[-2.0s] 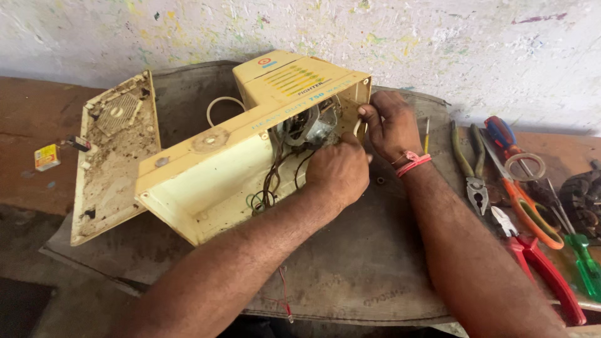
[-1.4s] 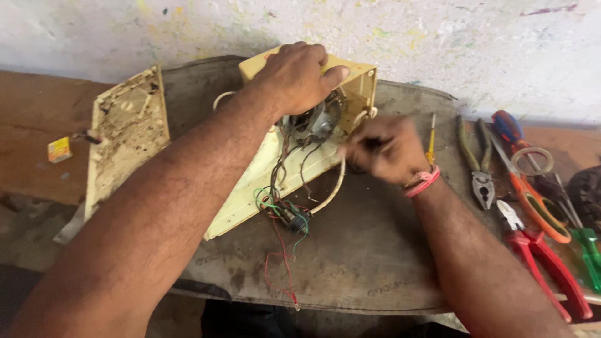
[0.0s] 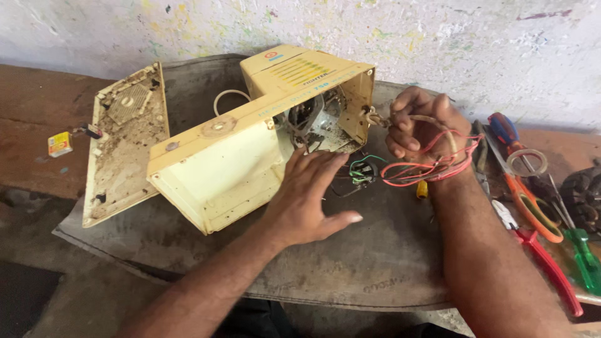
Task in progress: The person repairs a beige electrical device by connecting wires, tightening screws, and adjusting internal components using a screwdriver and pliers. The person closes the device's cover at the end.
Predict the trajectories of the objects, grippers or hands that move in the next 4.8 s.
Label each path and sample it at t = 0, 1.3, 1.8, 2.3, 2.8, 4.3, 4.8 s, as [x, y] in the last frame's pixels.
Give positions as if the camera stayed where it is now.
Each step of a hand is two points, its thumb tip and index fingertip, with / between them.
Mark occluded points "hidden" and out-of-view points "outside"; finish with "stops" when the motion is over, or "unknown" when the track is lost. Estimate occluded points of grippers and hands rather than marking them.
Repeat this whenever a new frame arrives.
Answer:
cream power cord with colored leads: [418, 118] [394, 157] [388, 188] [381, 186] [380, 188] [385, 200] [386, 201]
black rotary switch with green wire loop: [362, 173] [309, 193] [307, 187] [304, 189] [310, 188] [314, 184] [309, 184]
left hand: [357, 217]/[345, 154] [314, 198]/[309, 171] [316, 188]/[303, 155] [313, 193]/[289, 148] [320, 199]/[303, 168] [315, 197]/[306, 174] [312, 195]/[301, 173]
right hand: [450, 97]/[403, 110] [392, 158]/[383, 149] [351, 183]/[344, 161] [357, 174]/[348, 161] [348, 180]/[342, 173] [334, 184]/[337, 185] [339, 190]/[344, 191]

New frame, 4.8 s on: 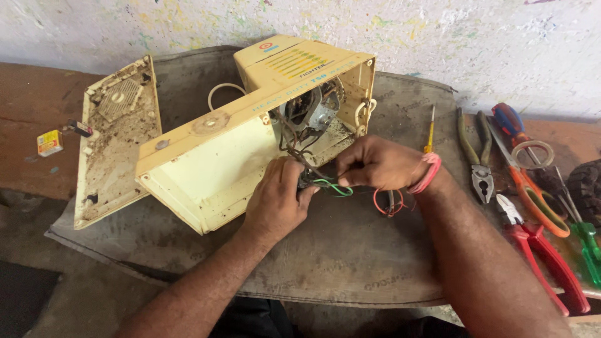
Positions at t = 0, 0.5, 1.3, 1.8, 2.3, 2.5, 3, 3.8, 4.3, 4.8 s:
beige appliance housing with motor: [255, 129] [255, 129] [255, 129] [255, 129] [255, 129] [255, 129] [266, 126] [258, 120] [263, 122] [268, 124]
cream power cord with colored leads: [390, 196] [384, 167] [405, 148] [412, 142] [407, 150] [406, 161] stops
black rotary switch with green wire loop: [309, 178] [294, 179] [286, 172] [269, 170] [300, 190] [299, 191] stops
green-handled screwdriver: [584, 233] [584, 233] [584, 233] [584, 233] [584, 233] [584, 233] [584, 233] [585, 232] [429, 221] [354, 190]
left hand: [313, 189]/[301, 167] [297, 186]/[288, 160] [297, 178]/[280, 158] [277, 178]/[262, 143] [312, 201]/[296, 166] [333, 184]/[328, 156] [332, 93]/[342, 54] [327, 92]/[332, 51] [332, 93]/[332, 56] [336, 91]/[336, 58]
right hand: [341, 185]/[345, 186] [397, 140]/[394, 142] [499, 86]/[499, 83] [559, 79]/[570, 61] [522, 67]/[529, 75] [518, 69]/[540, 60] [443, 88]/[451, 85] [565, 239]/[576, 239] [435, 243]/[433, 221] [354, 203]/[351, 186]

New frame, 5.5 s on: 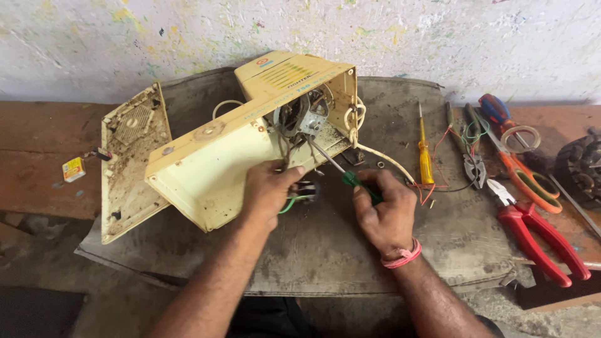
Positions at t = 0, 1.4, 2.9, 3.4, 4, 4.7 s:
black rotary switch with green wire loop: [303, 192] [350, 164] stops
green-handled screwdriver: [350, 178] [294, 171] [294, 153] hidden hidden hidden
left hand: [301, 171]/[298, 171] [282, 177]/[283, 151] [289, 172]/[286, 145] [289, 177]/[286, 142] [292, 175]/[291, 144] [293, 171]/[289, 141]
right hand: [362, 188]/[362, 178] [295, 188]/[294, 178] [297, 171]/[296, 151] [297, 177]/[292, 157] [292, 164]/[298, 150] [297, 167]/[297, 158]

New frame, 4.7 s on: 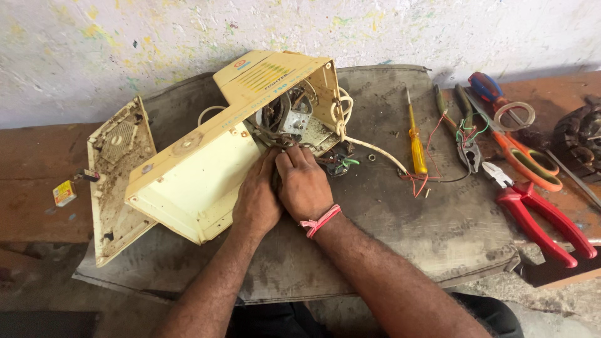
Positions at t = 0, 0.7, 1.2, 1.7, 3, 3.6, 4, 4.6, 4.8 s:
left hand: [281, 177]/[273, 147] [281, 180]/[274, 148] [283, 180]/[275, 144] [284, 184]/[272, 146] [272, 120]/[270, 67] [268, 120]/[270, 67] [270, 115]/[272, 66] stops
right hand: [283, 173]/[282, 164] [282, 175]/[279, 164] [280, 175]/[279, 161] [278, 173]/[277, 158] [282, 166]/[278, 153] [280, 172]/[280, 165] [266, 160]/[283, 160] [273, 151]/[291, 169] [277, 151]/[292, 166]

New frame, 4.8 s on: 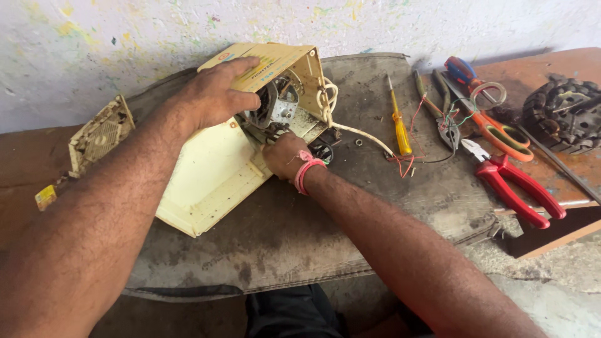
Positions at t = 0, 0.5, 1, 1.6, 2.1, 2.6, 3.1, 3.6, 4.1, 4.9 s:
right hand: [263, 144]/[279, 158] [262, 140]/[273, 161] [269, 155]/[272, 158] [266, 152]/[277, 135] [264, 158]/[264, 152] [260, 151]/[262, 144] [263, 149]/[261, 140] [262, 150]/[266, 141] [265, 162]/[264, 155] [271, 159]/[270, 147]

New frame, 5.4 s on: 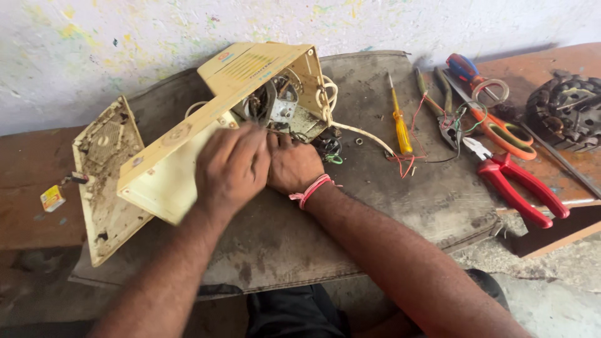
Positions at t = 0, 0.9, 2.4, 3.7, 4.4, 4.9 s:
left hand: [258, 143]/[258, 132] [268, 161]/[267, 136] [270, 155]/[272, 138] [265, 153]/[270, 134] stops
right hand: [265, 160]/[272, 138] [274, 161]/[290, 150] [282, 170]/[276, 147] [281, 168]/[271, 145] [280, 163]/[275, 145] [276, 143]/[279, 155]

